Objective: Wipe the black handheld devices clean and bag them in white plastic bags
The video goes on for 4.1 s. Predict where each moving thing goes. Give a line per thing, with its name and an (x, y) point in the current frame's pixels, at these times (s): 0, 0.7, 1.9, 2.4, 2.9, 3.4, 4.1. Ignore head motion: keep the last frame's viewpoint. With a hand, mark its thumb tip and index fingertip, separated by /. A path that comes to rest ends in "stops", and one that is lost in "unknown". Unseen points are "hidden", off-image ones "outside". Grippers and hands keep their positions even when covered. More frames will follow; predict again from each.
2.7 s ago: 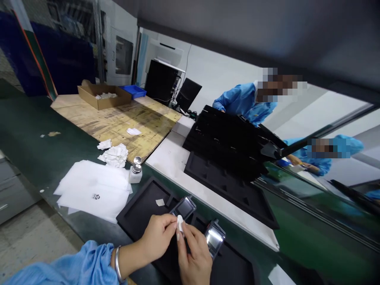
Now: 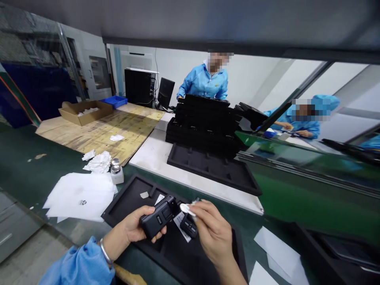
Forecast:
small white cleaning wipe: (186, 209) (177, 219) hidden hidden hidden (217, 238) (278, 272)
black handheld device: (158, 218) (156, 228) (167, 192) (165, 195) stops
black handheld device: (189, 226) (189, 226) (189, 226) (189, 226) (193, 222) (187, 228) (180, 212)
left hand: (155, 207)/(168, 221) (153, 213)/(169, 231) (167, 200)/(162, 181) (182, 207)/(177, 186) (196, 215)/(202, 223) (184, 215)/(206, 236) (181, 206)/(195, 217)
right hand: (196, 212)/(187, 209) (187, 223)/(176, 221) unknown

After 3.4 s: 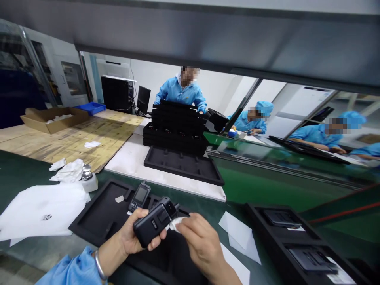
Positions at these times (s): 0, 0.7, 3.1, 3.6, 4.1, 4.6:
small white cleaning wipe: (176, 225) (226, 245) hidden hidden hidden hidden
black handheld device: (154, 222) (150, 209) (115, 233) (115, 233) (108, 215) (86, 227)
white plastic bag: hidden hidden (58, 218) (59, 218) (57, 216) (50, 226)
left hand: (149, 210)/(168, 226) (147, 203)/(160, 211) (67, 214)/(72, 216) (66, 214)/(70, 215) (64, 211)/(69, 214) (60, 216)/(70, 218)
right hand: (188, 227)/(175, 228) (230, 252)/(222, 246) unknown

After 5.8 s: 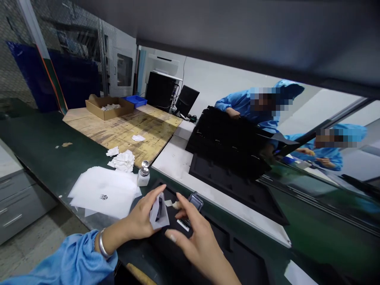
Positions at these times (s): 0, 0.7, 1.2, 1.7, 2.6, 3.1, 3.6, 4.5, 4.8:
black handheld device: (193, 207) (193, 207) (193, 207) (195, 218) (199, 242) (161, 232) (163, 214) (153, 219) (175, 221)
black handheld device: (159, 209) (159, 195) (213, 237) (219, 251) hidden hidden hidden hidden hidden
white plastic bag: (159, 212) (158, 203) (214, 228) (219, 251) (221, 230) stops
white plastic bag: hidden hidden hidden hidden hidden (106, 194) (117, 199) (118, 205) (157, 209)
left hand: (164, 219)/(164, 185) (170, 196)/(163, 170) (226, 217)/(230, 211) (223, 212)/(218, 192) (188, 262)/(200, 215) (143, 223)/(148, 209) (125, 200)/(126, 202) (146, 213)/(147, 220) (154, 224)/(166, 199)
right hand: (168, 228)/(177, 194) (242, 253)/(238, 246) (195, 260)/(220, 229) (230, 249)/(226, 235) (204, 255)/(202, 222) unknown

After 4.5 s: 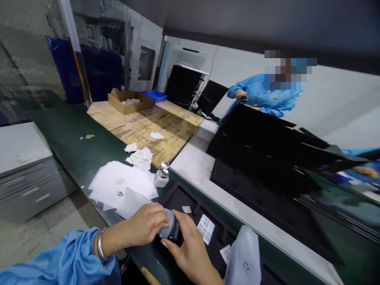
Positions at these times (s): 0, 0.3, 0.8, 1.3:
black handheld device: (172, 227) (200, 237) (223, 238) hidden
white plastic bag: (140, 209) (182, 221) (246, 249) (236, 237)
left hand: (166, 221)/(167, 228) (173, 233)/(190, 208) (235, 256)/(224, 203) (225, 223)/(233, 207)
right hand: (166, 235)/(174, 211) (188, 245)/(198, 217) (240, 263)/(238, 233) (272, 270)/(255, 249)

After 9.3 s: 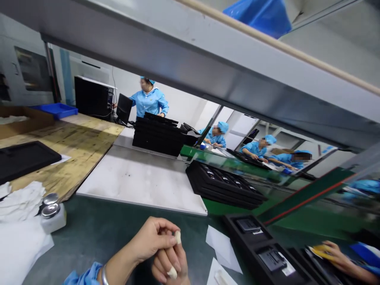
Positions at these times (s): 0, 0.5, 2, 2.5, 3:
left hand: (179, 240)/(179, 232) (179, 246)/(176, 245) unknown
right hand: (176, 231)/(176, 267) (172, 245)/(170, 275) unknown

